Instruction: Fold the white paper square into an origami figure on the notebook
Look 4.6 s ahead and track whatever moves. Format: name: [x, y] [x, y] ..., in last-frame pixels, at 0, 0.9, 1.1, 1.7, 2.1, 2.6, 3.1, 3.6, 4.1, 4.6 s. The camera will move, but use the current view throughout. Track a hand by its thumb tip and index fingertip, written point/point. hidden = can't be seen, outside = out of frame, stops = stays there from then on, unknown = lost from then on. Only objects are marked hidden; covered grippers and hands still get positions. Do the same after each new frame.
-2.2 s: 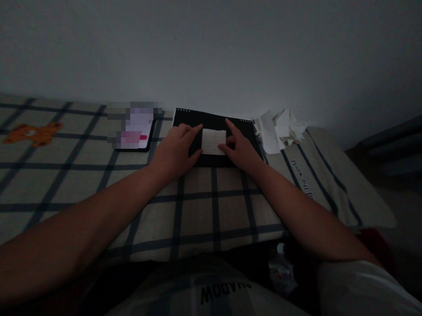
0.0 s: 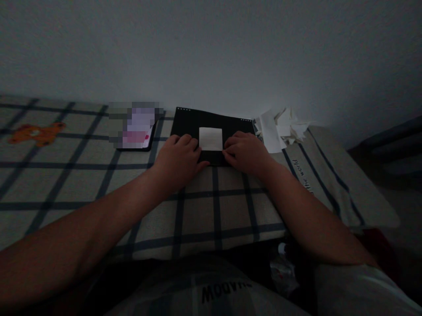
left hand: [207, 163]/[199, 153] [212, 169]/[208, 151] [212, 170]/[207, 151] [215, 174]/[211, 149] [215, 173]/[209, 149] [212, 174]/[206, 150] [210, 171]/[203, 148] [210, 171]/[197, 154] [209, 166]/[196, 153] [212, 168]/[206, 154]
right hand: [223, 152]/[225, 156] [217, 153]/[216, 154] [220, 153]/[219, 154] [221, 153]/[220, 155] [219, 153]/[219, 155] [218, 155]/[213, 152] [221, 152]/[219, 153] [225, 152]/[226, 156] stops

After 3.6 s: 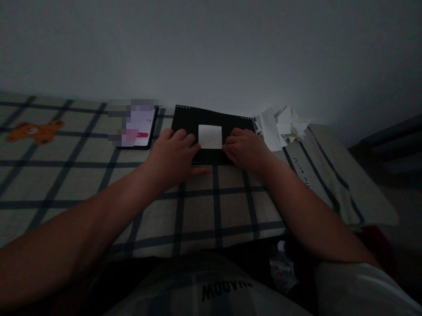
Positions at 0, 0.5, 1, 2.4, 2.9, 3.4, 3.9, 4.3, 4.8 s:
white folded paper: [210, 137] [211, 136] [212, 137] [218, 137] [220, 144] [215, 143] [219, 142] [221, 140] [218, 132]
left hand: [210, 170]/[197, 152] [209, 165]/[196, 152] [212, 166]/[205, 152] [216, 163]/[216, 141] [215, 169]/[217, 153] [213, 161]/[210, 147] [212, 166]/[212, 149] [213, 166]/[213, 149] [206, 150]/[210, 144]
right hand: [225, 150]/[226, 154] [226, 150]/[227, 154] [226, 151]/[227, 155] [224, 151]/[220, 146] [230, 152]/[219, 143] [222, 153]/[215, 149] [230, 140]/[226, 124] [232, 132]/[229, 119] [231, 132]/[228, 120]

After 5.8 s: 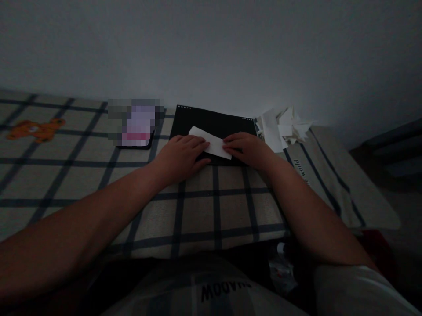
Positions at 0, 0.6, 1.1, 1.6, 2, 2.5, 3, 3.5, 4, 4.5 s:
white folded paper: [212, 144] [210, 145] [210, 145] [214, 148] [215, 151] [218, 154] stops
left hand: [209, 159]/[209, 144] [210, 161]/[209, 144] [208, 161]/[209, 145] [212, 172]/[213, 150] [214, 178]/[213, 152] [220, 185]/[216, 158] stops
right hand: [226, 149]/[221, 152] [225, 156]/[219, 155] [223, 153]/[221, 156] [226, 157]/[224, 159] [225, 159]/[224, 160] [228, 156]/[225, 158] [232, 153]/[229, 155] [229, 161]/[225, 157] [227, 151]/[223, 153] [226, 149]/[221, 151]

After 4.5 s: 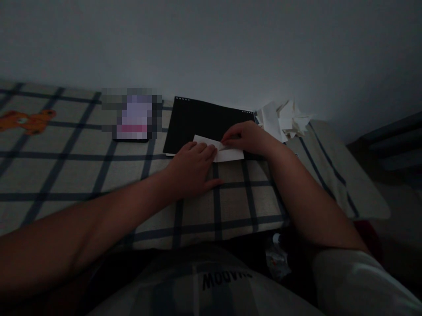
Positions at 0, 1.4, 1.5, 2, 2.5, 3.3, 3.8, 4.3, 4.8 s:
white folded paper: [218, 149] [217, 147] [217, 147] [219, 148] [219, 147] [219, 146] [223, 147] [227, 150] [224, 148]
left hand: [222, 179]/[216, 152] [224, 183]/[220, 153] [224, 183]/[220, 153] [224, 184]/[220, 153] [224, 184]/[221, 153] [220, 176]/[220, 153] [228, 180]/[228, 147] [233, 177]/[229, 146] [229, 181]/[222, 154]

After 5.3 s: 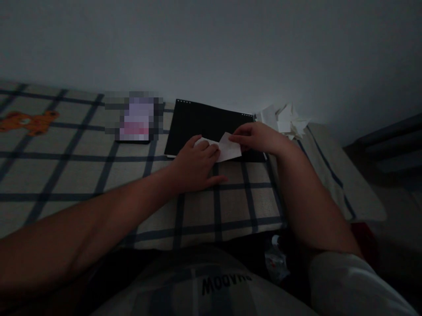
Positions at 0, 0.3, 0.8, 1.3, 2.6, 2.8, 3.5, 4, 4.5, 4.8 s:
white folded paper: [224, 147] [219, 140] [216, 139] [215, 136] [214, 136] [214, 136] [211, 131] stops
left hand: [227, 178]/[219, 154] [224, 167]/[214, 145] [217, 162]/[214, 144] [216, 165]/[214, 143] [216, 167]/[213, 143] [217, 166]/[214, 143] [209, 155]/[206, 138] [207, 155]/[206, 136] stops
right hand: [227, 139]/[230, 142] [229, 141]/[223, 124] [228, 135]/[219, 119] [226, 124]/[215, 115] [227, 129]/[222, 122] [227, 130]/[223, 130] [222, 136]/[218, 138] [219, 142]/[214, 144] stops

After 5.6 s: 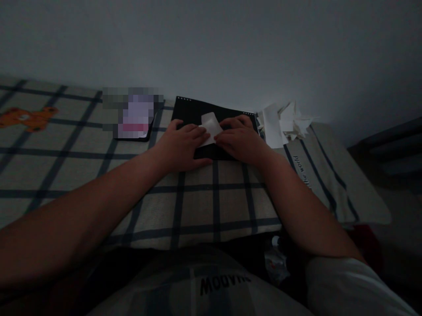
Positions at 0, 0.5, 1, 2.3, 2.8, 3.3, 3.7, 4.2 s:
right hand: [219, 142]/[216, 146] [219, 142]/[218, 148] [219, 142]/[216, 146] [220, 146]/[214, 148] [220, 146]/[214, 149] [219, 146]/[216, 150] [217, 148]/[209, 144] [216, 151]/[206, 139]

